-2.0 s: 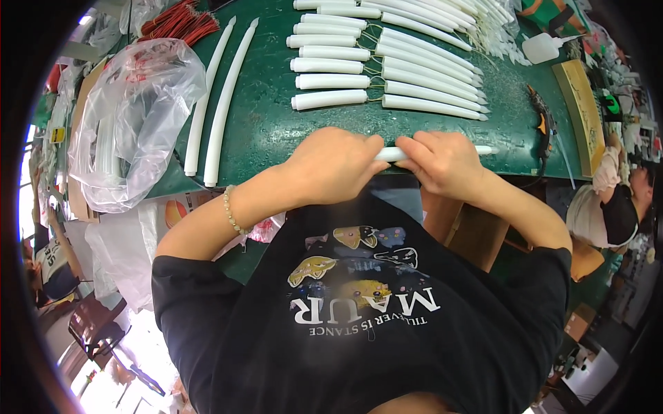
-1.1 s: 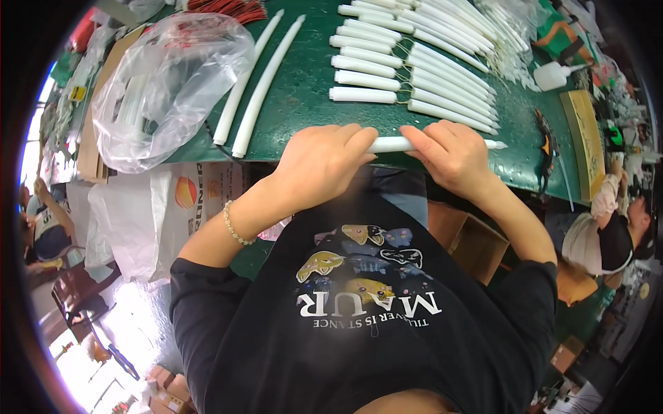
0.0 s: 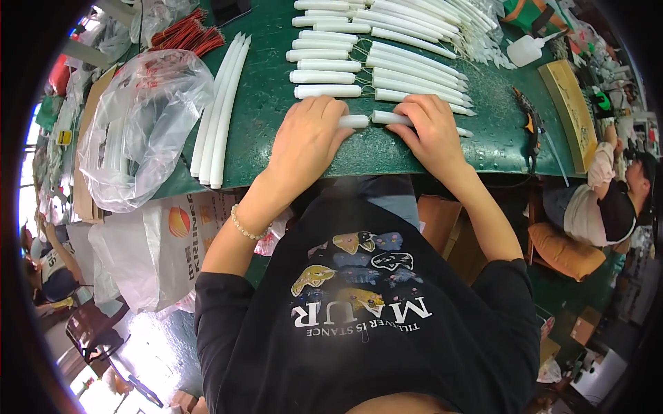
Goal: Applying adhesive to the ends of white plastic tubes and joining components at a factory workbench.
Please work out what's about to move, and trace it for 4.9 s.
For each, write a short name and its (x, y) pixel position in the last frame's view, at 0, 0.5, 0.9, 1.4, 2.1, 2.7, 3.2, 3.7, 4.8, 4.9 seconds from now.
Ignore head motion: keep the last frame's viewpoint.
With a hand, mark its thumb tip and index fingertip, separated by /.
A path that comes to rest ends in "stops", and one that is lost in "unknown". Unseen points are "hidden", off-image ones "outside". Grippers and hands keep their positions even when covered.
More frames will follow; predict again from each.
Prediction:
white plastic taper candle: (381, 117) (385, 128) (386, 131) (385, 130) (382, 141) (380, 141) (371, 138) (236, 81) (228, 96) (228, 96)
white plastic taper candle: (384, 94) (384, 94) (384, 94) (384, 94) (384, 94) (384, 94) (384, 94) (385, 100) (384, 115) (385, 118)
left hand: (347, 129)/(342, 114) (353, 139)/(352, 122) (358, 143)/(356, 123) (365, 139)/(364, 119) (362, 149)/(360, 132) (366, 155)/(354, 143) (346, 152)/(343, 136) (224, 129)/(218, 110) (355, 119)/(354, 114) (356, 120)/(356, 117)
right hand: (393, 124)/(400, 110) (399, 140)/(402, 122) (399, 144)/(400, 125) (400, 144)/(401, 124) (393, 150)/(388, 129) (391, 152)/(384, 134) (382, 147)/(374, 124) (403, 107)/(405, 81) (400, 125)/(400, 108) (400, 127)/(400, 111)

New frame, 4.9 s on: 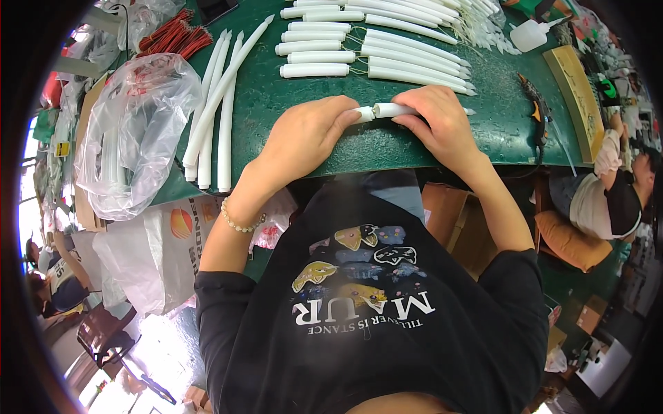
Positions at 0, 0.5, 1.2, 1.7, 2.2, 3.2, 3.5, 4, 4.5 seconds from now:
white plastic taper candle: (217, 98) (217, 98) (217, 98) (217, 98) (217, 98) (203, 91) (200, 89) (204, 96) (204, 96)
white plastic taper candle: (383, 110) (386, 119) (384, 123) (379, 127) (377, 126) (229, 66) (252, 83) stops
white plastic taper candle: (377, 72) (377, 72) (377, 72) (377, 72) (377, 72) (377, 72) (377, 72) (380, 78) (385, 92)
white plastic taper candle: (377, 62) (377, 62) (377, 62) (377, 62) (377, 62) (377, 62) (377, 62) (378, 67) (383, 80)
white plastic taper candle: (371, 51) (371, 51) (371, 51) (371, 51) (371, 51) (371, 51) (371, 51) (371, 57) (376, 68)
white plastic taper candle: (373, 41) (373, 41) (373, 41) (373, 41) (373, 41) (373, 41) (373, 41) (372, 48) (376, 61)
white plastic taper candle: (375, 33) (375, 33) (375, 33) (375, 33) (375, 33) (375, 33) (375, 33) (372, 40) (375, 53)
left hand: (352, 114)/(353, 110) (362, 126)/(354, 121) (365, 136)/(356, 123) (367, 139)/(355, 125) (366, 140)/(354, 124) (220, 105)/(210, 91) (191, 119)/(187, 99) (323, 45)/(310, 26) (334, 55)/(320, 30)
right hand: (400, 119)/(399, 102) (401, 129)/(398, 109) (398, 132)/(389, 112) (395, 133)/(385, 113) (393, 135)/(385, 114) (408, 80)/(404, 53) (411, 85)/(420, 47) (388, 86)/(388, 37) (393, 101)/(383, 54)

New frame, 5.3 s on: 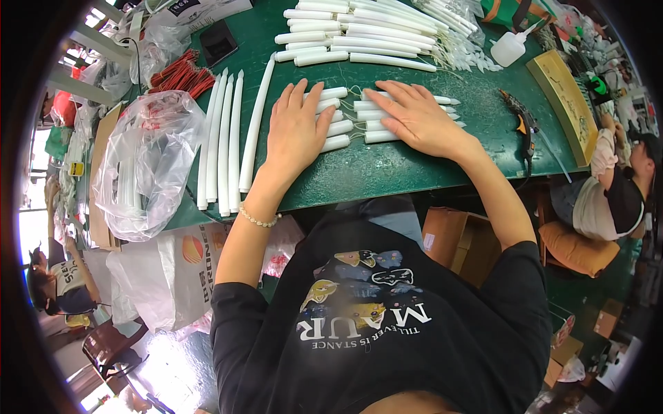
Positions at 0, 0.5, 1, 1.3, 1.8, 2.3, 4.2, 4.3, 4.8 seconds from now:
translucent glue squeeze bottle: (508, 49) (507, 51) (525, 42) (482, 144) (455, 195) (468, 192) (471, 183) (471, 183) (471, 178)
left hand: (328, 109)/(317, 85) (324, 108)/(311, 94) (317, 109)/(309, 94) (319, 144)/(316, 132) (332, 158)/(328, 140) stops
right hand: (387, 119)/(370, 89) (511, 41)/(531, 47) (524, 35)/(525, 29) (478, 157)/(476, 122) (452, 207)/(467, 180) (476, 199)/(480, 171) (481, 184)/(484, 166) (480, 185)/(489, 163) (481, 179)/(484, 160)

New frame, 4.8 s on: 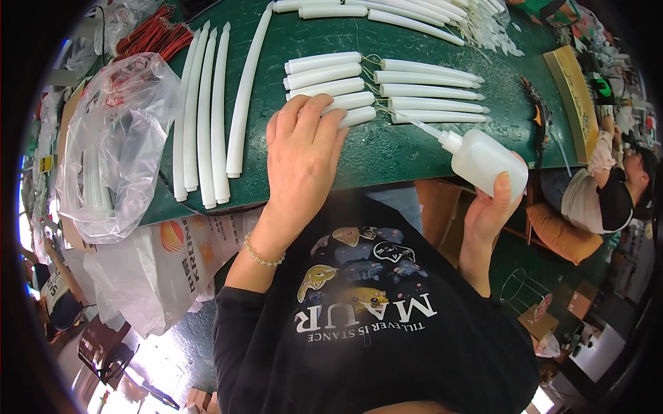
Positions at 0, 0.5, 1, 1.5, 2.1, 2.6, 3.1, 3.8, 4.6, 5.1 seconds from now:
white plastic taper candle: (401, 117) (401, 117) (401, 117) (401, 117) (401, 117) (401, 117) (401, 117) (401, 117) (401, 130) (407, 148)
translucent glue squeeze bottle: (488, 165) (481, 155) (479, 140) (479, 131) (476, 119) (472, 113) (571, 74) (539, 43) (542, 48) (542, 48)
right hand: (506, 172)/(504, 149) (500, 159)/(504, 136) (496, 144)/(500, 123) (498, 136)/(501, 118) (495, 126)/(499, 109) (484, 118)/(491, 104) (583, 105)/(559, 63) (530, 35)/(538, 33) (409, 136)/(412, 117) (411, 152)/(412, 134)

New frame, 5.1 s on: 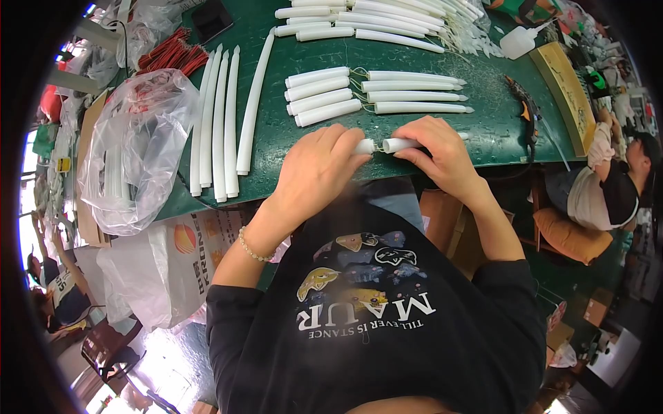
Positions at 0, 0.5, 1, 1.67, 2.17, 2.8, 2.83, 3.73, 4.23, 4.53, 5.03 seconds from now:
white plastic taper candle: (392, 145) (390, 151) (383, 151) (371, 140) (371, 156) (365, 159) (363, 159) (217, 123) stops
white plastic taper candle: (384, 108) (384, 108) (384, 108) (384, 108) (384, 108) (384, 108) (384, 108) (383, 110) (384, 125) (386, 140) (382, 142)
left hand: (364, 158)/(358, 140) (370, 162)/(367, 145) (366, 162)/(354, 151) (357, 153)/(340, 144) (343, 173)/(338, 157) (339, 178)/(336, 159) (339, 178)/(335, 159) (330, 125)/(325, 107) (351, 142)/(346, 121) (360, 152)/(364, 132) (363, 155)/(355, 141)
right hand: (401, 153)/(400, 136) (396, 159)/(393, 140) (389, 160)/(387, 142) (385, 147)/(378, 125) (389, 160)/(380, 142) (386, 163)/(370, 143) (386, 163)/(369, 143) (394, 117)/(396, 102) (392, 131)/(393, 116) (392, 147)/(389, 129) (386, 151)/(382, 131)

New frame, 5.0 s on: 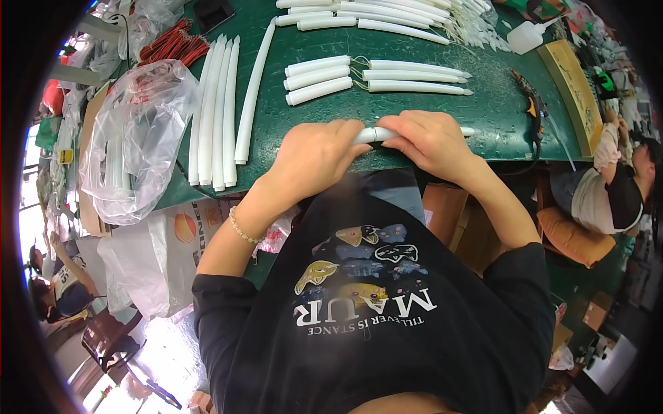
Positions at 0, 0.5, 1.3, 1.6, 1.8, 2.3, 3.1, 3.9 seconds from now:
white plastic taper candle: (382, 134) (377, 138) (364, 138) (273, 98) (211, 103) (242, 113) stops
white plastic taper candle: (377, 86) (377, 86) (377, 86) (377, 86) (380, 86) (377, 94) (382, 120) (388, 118)
left hand: (364, 147)/(356, 132) (366, 152)/(352, 142) (341, 157)/(339, 138) (257, 140)/(247, 125) (209, 147)/(201, 128) (334, 104)/(328, 89) (355, 127)/(352, 102) (365, 135)/(363, 116)
right hand: (388, 143)/(384, 123) (386, 147)/(384, 130) (383, 146)/(369, 124) (384, 110)/(373, 76) (405, 98)/(405, 77) (390, 99)/(393, 84) (395, 122)/(389, 116) (402, 128)/(393, 107)

